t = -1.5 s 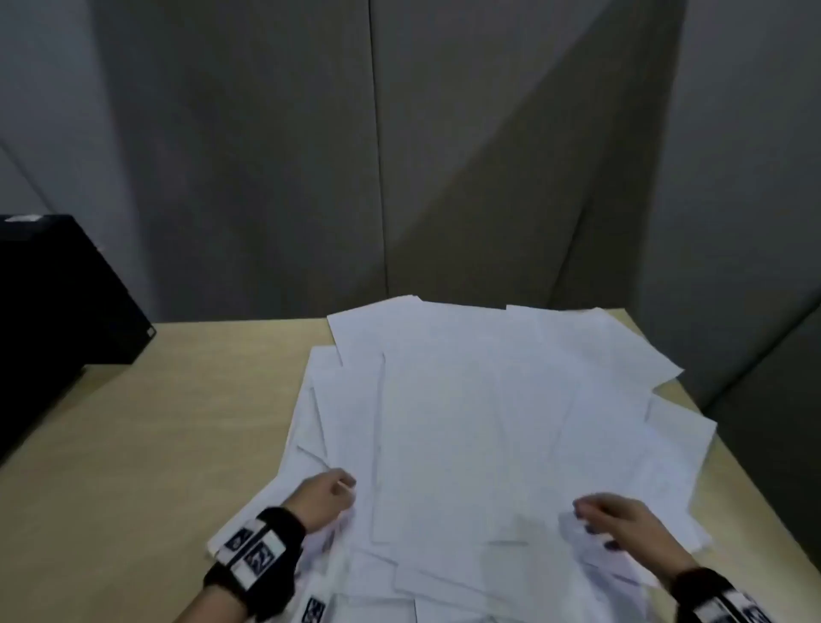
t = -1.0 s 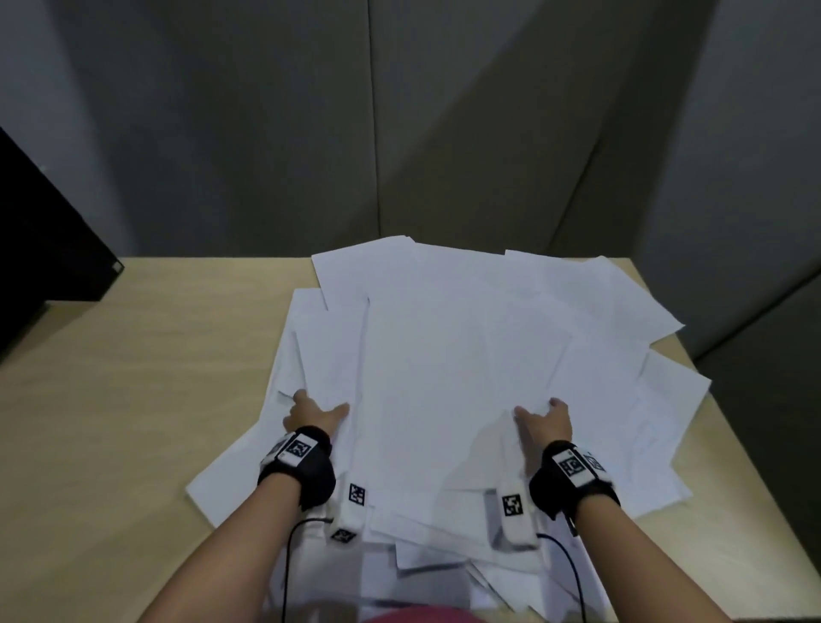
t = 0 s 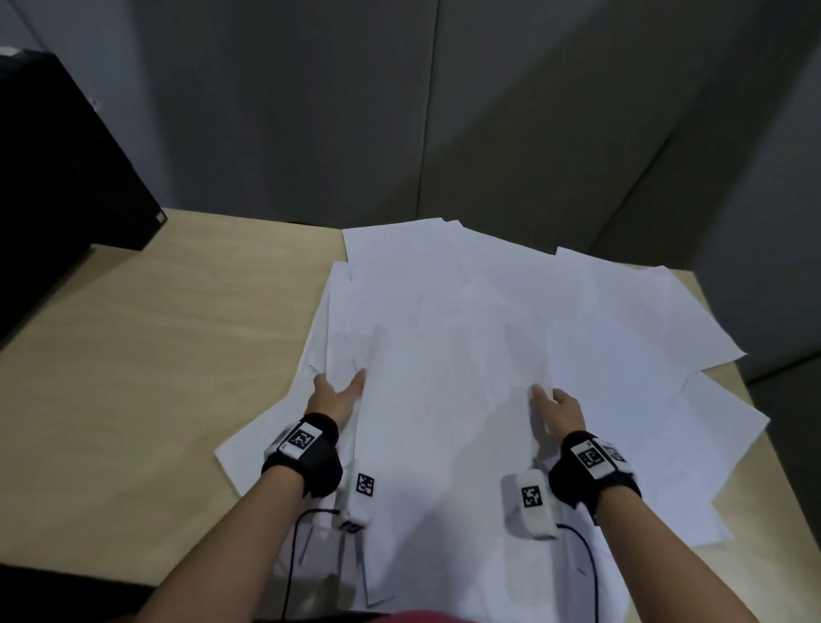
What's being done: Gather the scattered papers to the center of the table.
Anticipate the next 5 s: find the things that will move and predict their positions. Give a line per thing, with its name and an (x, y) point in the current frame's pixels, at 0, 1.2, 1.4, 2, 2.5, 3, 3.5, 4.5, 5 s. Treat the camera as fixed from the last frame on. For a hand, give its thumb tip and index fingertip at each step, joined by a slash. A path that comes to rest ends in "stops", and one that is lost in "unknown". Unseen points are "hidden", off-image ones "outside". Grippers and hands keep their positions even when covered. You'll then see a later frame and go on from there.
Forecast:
bunch of white paper sheets: (449, 437) (419, 432) (433, 434) (420, 427) (419, 420) (419, 429) (434, 417) (420, 404) (452, 407)
left hand: (363, 369)/(329, 373) (335, 381)/(322, 367) (358, 416)/(330, 383) (343, 397)/(338, 384) (354, 396)/(345, 371) (340, 395)/(334, 376) (385, 405)/(371, 387) (372, 385)/(359, 372) (403, 381)/(393, 363)
right hand: (533, 386)/(543, 394) (558, 431)/(566, 419) (585, 431)/(596, 424) (547, 445)/(553, 444) (529, 428)/(536, 423) (568, 399)/(581, 401) (515, 374)/(533, 371) (515, 452)/(516, 448) (611, 425)/(633, 429)

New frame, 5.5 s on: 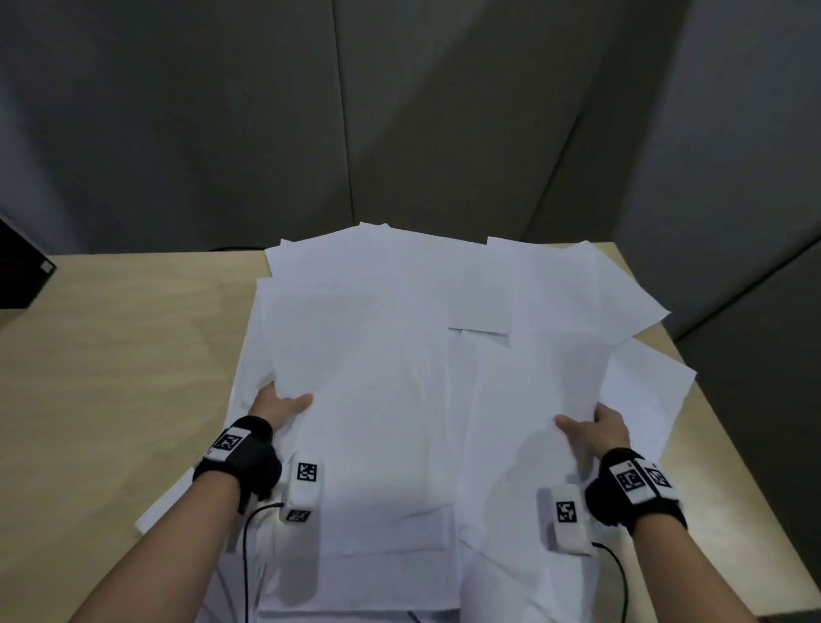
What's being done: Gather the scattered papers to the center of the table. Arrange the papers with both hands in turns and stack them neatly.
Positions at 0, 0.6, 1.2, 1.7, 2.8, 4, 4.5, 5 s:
bunch of white paper sheets: (385, 424) (422, 430) (400, 426) (347, 388) (348, 399) (370, 421) (390, 421) (378, 421)
white paper sheet: (446, 276) (446, 276) (446, 276) (423, 259) (516, 371) hidden hidden hidden
left hand: (312, 401)/(302, 385) (366, 422)/(357, 404) (340, 426)/(332, 406) (285, 406)/(265, 399) (293, 397)/(281, 394) (272, 402)/(264, 392) (325, 411)/(311, 390) (318, 418)/(312, 400)
right hand: (556, 417)/(565, 413) (530, 447)/(514, 431) (502, 399)/(499, 405) (489, 305)/(511, 305) (526, 440)/(548, 457) (491, 428)/(508, 411) (458, 411)/(463, 398) (419, 417)/(429, 407)

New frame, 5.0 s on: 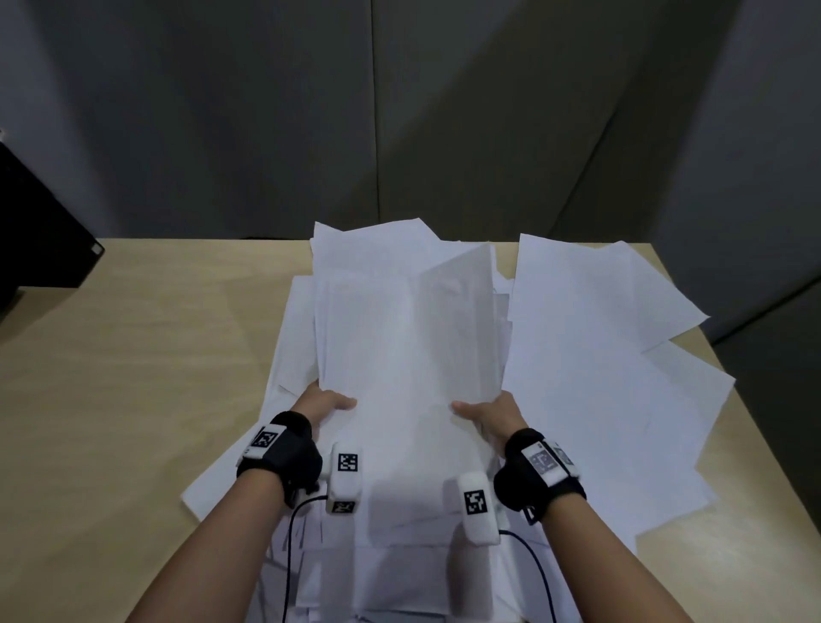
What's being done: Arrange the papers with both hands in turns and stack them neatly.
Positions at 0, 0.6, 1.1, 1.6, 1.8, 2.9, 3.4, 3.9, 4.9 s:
bunch of white paper sheets: (410, 411) (489, 412) (505, 419) (551, 400) (531, 400) (548, 414) (477, 393) (438, 404) (416, 412)
left hand: (353, 405)/(346, 388) (358, 413)/(356, 412) (349, 378)/(346, 384) (396, 368)/(378, 369) (400, 392)/(392, 374) (380, 369)/(366, 377) (339, 358)/(349, 384) (357, 376)/(360, 392) (361, 404)/(347, 394)
right hand: (452, 409)/(461, 400) (550, 406)/(561, 414) (568, 410)/(574, 416) (623, 414)/(634, 413) (591, 412)/(600, 412) (625, 444)/(625, 442) (571, 387)/(570, 381) (509, 383)/(503, 376) (560, 361)/(574, 366)

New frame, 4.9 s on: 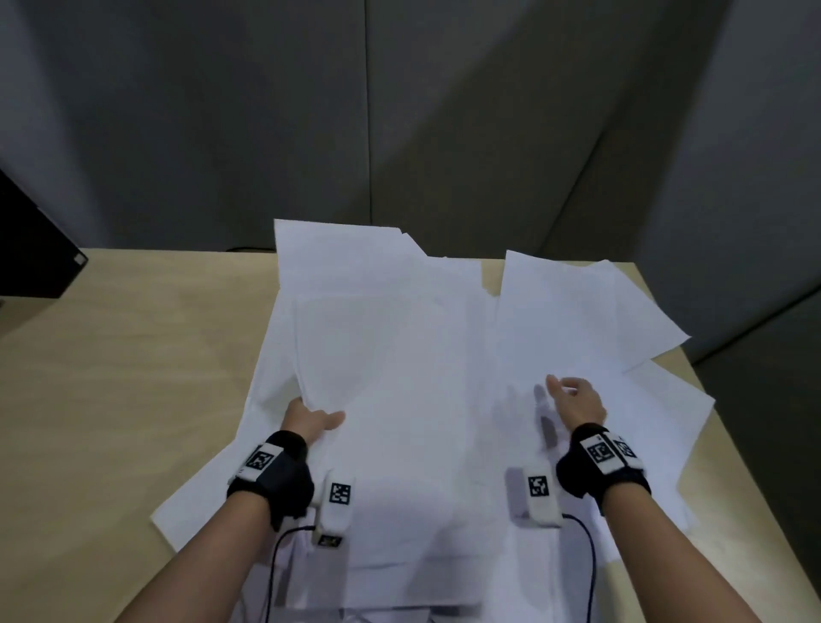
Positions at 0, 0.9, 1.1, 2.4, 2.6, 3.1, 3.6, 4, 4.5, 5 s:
bunch of white paper sheets: (398, 430) (343, 412) (342, 415) (431, 417) (420, 423) (441, 419) (438, 434) (451, 431) (496, 437) (490, 424)
left hand: (341, 421)/(329, 411) (288, 423)/(272, 420) (288, 422)/(272, 420) (361, 401)/(350, 389) (362, 403)/(351, 392) (376, 402)/(360, 372) (373, 394)/(358, 374) (389, 392)/(379, 389) (354, 413)/(365, 409) (353, 370)/(356, 360)
right hand: (542, 380)/(557, 385) (544, 437)/(598, 430) (516, 472)/(577, 417) (569, 480)/(566, 473) (548, 479)/(552, 482) (538, 465)/(543, 460) (528, 401)/(554, 417) (497, 421)/(528, 420) (553, 449)/(569, 452) (536, 424)/(546, 413)

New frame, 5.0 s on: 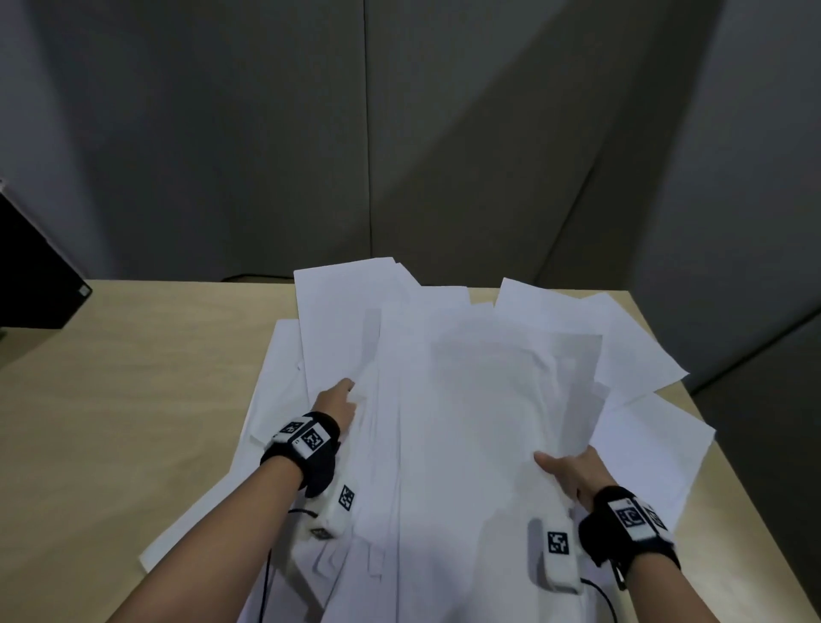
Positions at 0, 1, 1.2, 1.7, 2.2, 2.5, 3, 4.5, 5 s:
bunch of white paper sheets: (488, 456) (487, 482) (488, 474) (473, 473) (442, 480) (455, 470) (409, 445) (458, 443) (510, 444)
left hand: (349, 401)/(353, 391) (350, 419)/(352, 421) (353, 379)/(357, 399) (415, 450)/(364, 415) (373, 429)/(339, 404) (393, 448)/(383, 425) (335, 405)/(323, 410) (391, 429)/(379, 408) (353, 377)/(317, 376)
right hand: (533, 457)/(544, 444) (554, 477)/(556, 463) (553, 472)/(549, 454) (552, 458)/(551, 447) (549, 481)/(542, 448) (530, 456)/(529, 444) (551, 479)/(547, 470) (494, 442)/(504, 411) (570, 441)/(577, 429)

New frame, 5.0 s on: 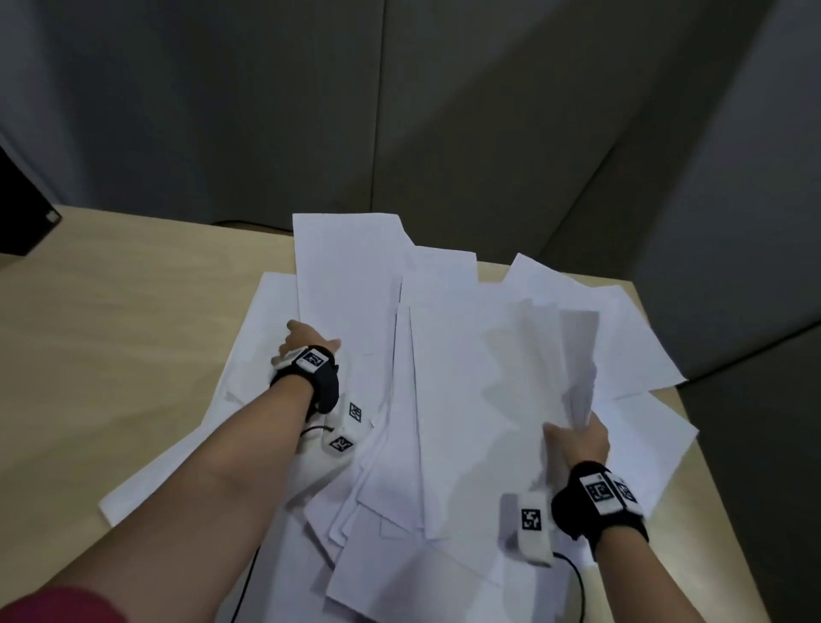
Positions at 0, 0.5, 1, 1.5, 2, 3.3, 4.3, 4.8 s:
bunch of white paper sheets: (494, 424) (521, 403) (421, 421) (400, 364) (437, 367) (389, 398) (364, 402) (415, 419)
white paper sheet: (349, 283) (359, 307) (361, 269) hidden hidden hidden hidden hidden
white paper sheet: (552, 286) (552, 286) (552, 286) (561, 332) (570, 330) hidden hidden hidden
white paper sheet: (635, 349) (635, 349) (635, 349) (635, 349) (635, 349) (591, 348) (506, 395) hidden
left hand: (339, 340)/(301, 335) (353, 447)/(345, 416) (374, 410)/(354, 395) (349, 360)/(335, 353) (390, 338)/(365, 339) (325, 402)/(314, 390) (278, 398)/(267, 389) (348, 408)/(337, 394)
right hand: (555, 428)/(564, 416) (581, 420)/(588, 429) (479, 402)/(491, 394) (558, 402)/(594, 401) (545, 417)/(550, 414) (567, 401)/(573, 403) (526, 438)/(536, 434) (507, 465)/(499, 483)

